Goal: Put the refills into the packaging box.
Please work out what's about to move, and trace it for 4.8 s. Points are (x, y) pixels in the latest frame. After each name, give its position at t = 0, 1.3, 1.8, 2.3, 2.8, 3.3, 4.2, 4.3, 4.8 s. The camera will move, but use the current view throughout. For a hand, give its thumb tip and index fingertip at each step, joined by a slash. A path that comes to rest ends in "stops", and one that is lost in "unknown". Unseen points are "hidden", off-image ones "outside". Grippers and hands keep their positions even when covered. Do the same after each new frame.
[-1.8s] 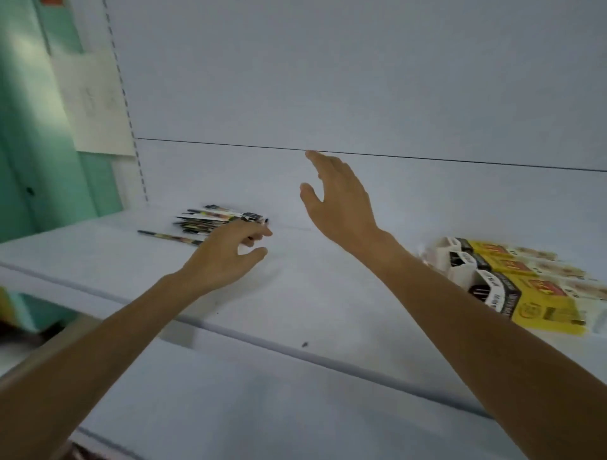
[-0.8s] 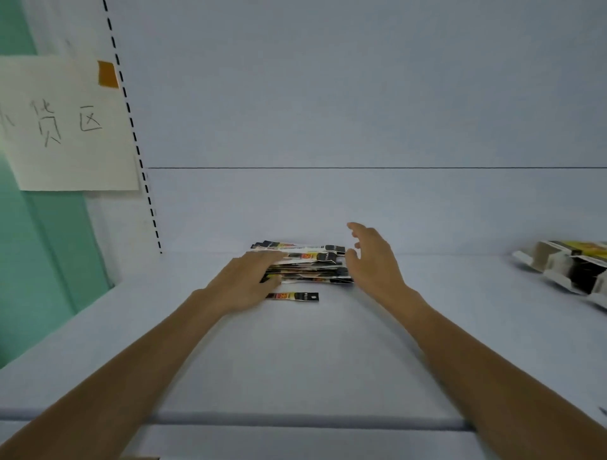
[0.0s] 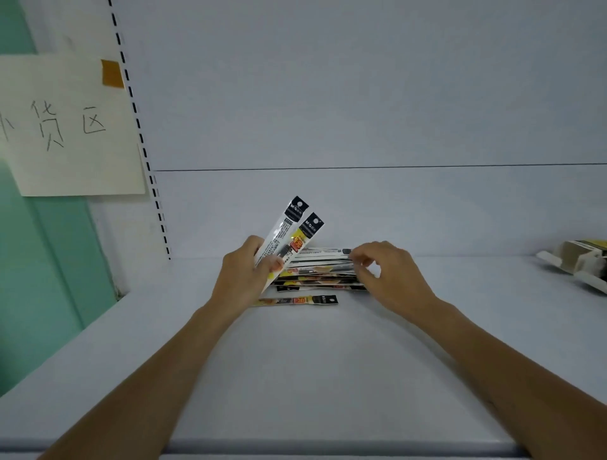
bunch of packaged pen refills: (287, 242) (333, 249) (350, 259) (473, 282) outside outside outside outside hidden
left hand: (278, 251)/(272, 246) (340, 278)/(329, 271) (333, 262)/(336, 242) (488, 288)/(457, 279) outside outside outside outside outside
right hand: (359, 263)/(350, 256) (313, 258)/(311, 265) (335, 282)/(343, 289) (490, 272)/(491, 267) outside outside outside outside outside

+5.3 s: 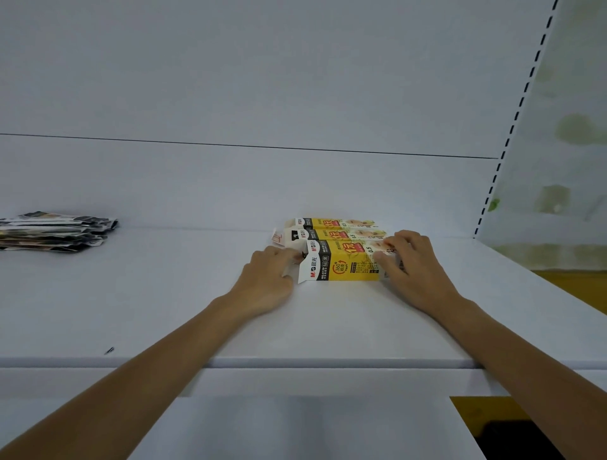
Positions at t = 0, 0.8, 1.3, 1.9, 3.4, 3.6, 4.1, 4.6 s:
yellow refill packaging box: (350, 261) (378, 263) stops
left hand: (284, 273)/(303, 252) (146, 254)/(159, 241) outside outside outside outside outside outside
right hand: (378, 250)/(381, 243) (212, 184)/(214, 150) outside (50, 218)/(55, 205) outside/(3, 217) (1, 245)/(9, 213) outside outside

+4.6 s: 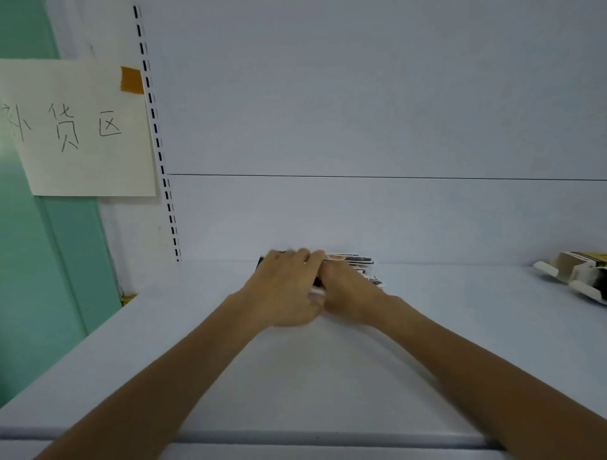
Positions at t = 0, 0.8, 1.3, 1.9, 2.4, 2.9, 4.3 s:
bunch of packaged pen refills: (319, 285) (317, 307) (325, 313) (324, 284) (327, 290) (321, 283) (481, 275)
left hand: (320, 290)/(326, 249) (289, 312)/(295, 253) (297, 307)/(304, 294) (314, 304)/(316, 287) (341, 318)/(331, 293) (328, 312)/(318, 270) (500, 282)/(491, 258)
right hand: (318, 291)/(305, 278) (330, 298)/(341, 306) (332, 320)/(335, 310) (359, 244)/(351, 256) (346, 291)/(349, 280) (354, 298)/(356, 269) (509, 286)/(511, 268)

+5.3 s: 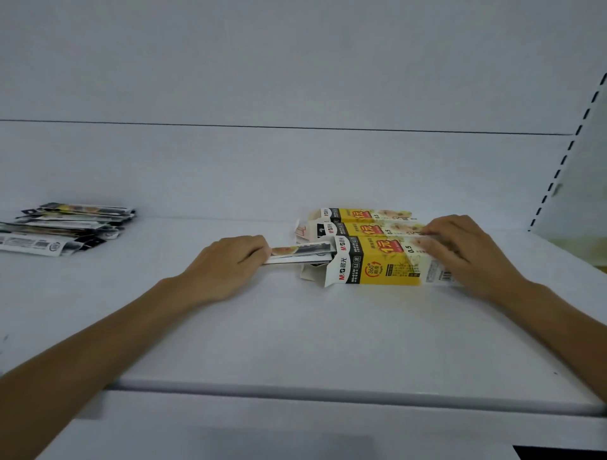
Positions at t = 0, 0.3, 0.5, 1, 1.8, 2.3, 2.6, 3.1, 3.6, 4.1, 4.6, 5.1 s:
bunch of packaged pen refills: (280, 255) (310, 251) (312, 251) (318, 251) hidden hidden hidden hidden hidden hidden hidden hidden
bunch of packaged pen refills: hidden hidden hidden hidden hidden hidden hidden hidden hidden (18, 231) (5, 231) outside
yellow refill packaging box: (391, 261) (388, 260) (390, 257) (380, 253) (374, 253) (376, 253) (374, 254) (400, 254) stops
left hand: (268, 244)/(261, 266) (297, 238)/(298, 257) (339, 239)/(346, 237) (301, 252)/(322, 240) (302, 251)/(314, 239) (324, 270)/(346, 253) (313, 261)/(324, 241) (112, 242)/(128, 220) outside outside outside outside
right hand: (423, 238)/(417, 237) (424, 238)/(417, 236) (427, 238)/(420, 236) (419, 233)/(446, 217) (422, 240)/(435, 239) (422, 240)/(434, 239) (417, 239)/(436, 239) (153, 154)/(149, 103) outside (42, 239)/(58, 235) (36, 241)/(44, 238) (14, 229)/(12, 224)

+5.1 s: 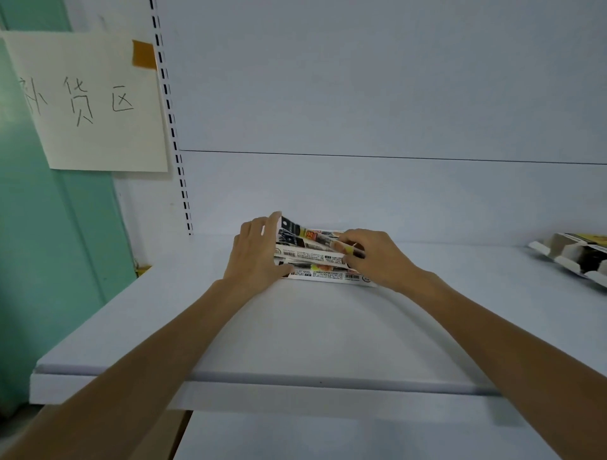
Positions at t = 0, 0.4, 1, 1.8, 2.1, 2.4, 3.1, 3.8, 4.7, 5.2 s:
bunch of packaged pen refills: (318, 243) (315, 252) (310, 249) (514, 268) (598, 270) (606, 270) outside outside outside (581, 272)
yellow refill packaging box: outside outside outside outside outside outside outside (606, 278) stops
left hand: (296, 263)/(278, 206) (287, 266)/(281, 219) (300, 247)/(301, 227) (542, 273)/(504, 271) outside/(585, 275) outside/(598, 266) outside/(605, 275) (601, 263)/(601, 279) (593, 264)/(605, 281) (566, 257)/(579, 275)
right hand: (342, 254)/(334, 249) (344, 264)/(322, 250) (336, 262)/(347, 205) (561, 226)/(548, 241) outside outside outside outside stops

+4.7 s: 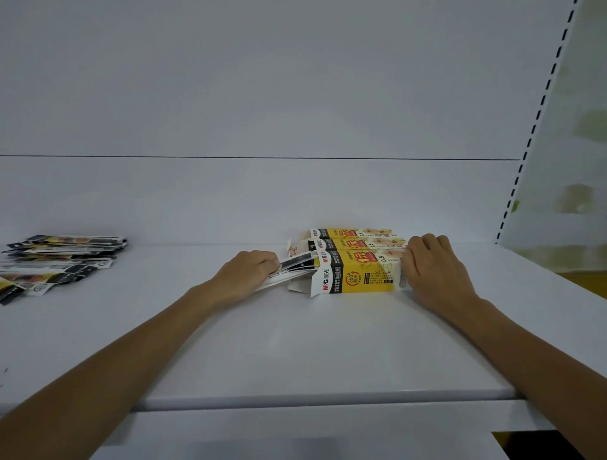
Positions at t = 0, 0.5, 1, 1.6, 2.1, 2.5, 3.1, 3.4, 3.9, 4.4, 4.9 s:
bunch of packaged pen refills: (277, 273) (247, 268) (202, 271) (256, 265) (268, 263) (286, 263) (300, 269) (303, 264) (295, 268) (303, 260) (286, 263)
left hand: (277, 259)/(268, 277) (256, 253)/(251, 271) (217, 250)/(211, 271) (274, 245)/(263, 261) (291, 248)/(279, 265) (279, 203)/(273, 199) (308, 289)/(305, 248) (311, 276)/(304, 242) (290, 253)/(285, 255) (310, 265)/(317, 261) (285, 261)/(281, 250)
right hand: (428, 261)/(418, 263) (428, 262)/(420, 264) (427, 262)/(419, 262) (427, 262)/(420, 263) (428, 263)/(419, 262) (426, 271)/(420, 263) (400, 258)/(407, 249) (390, 262)/(403, 250) (388, 262)/(399, 248) stops

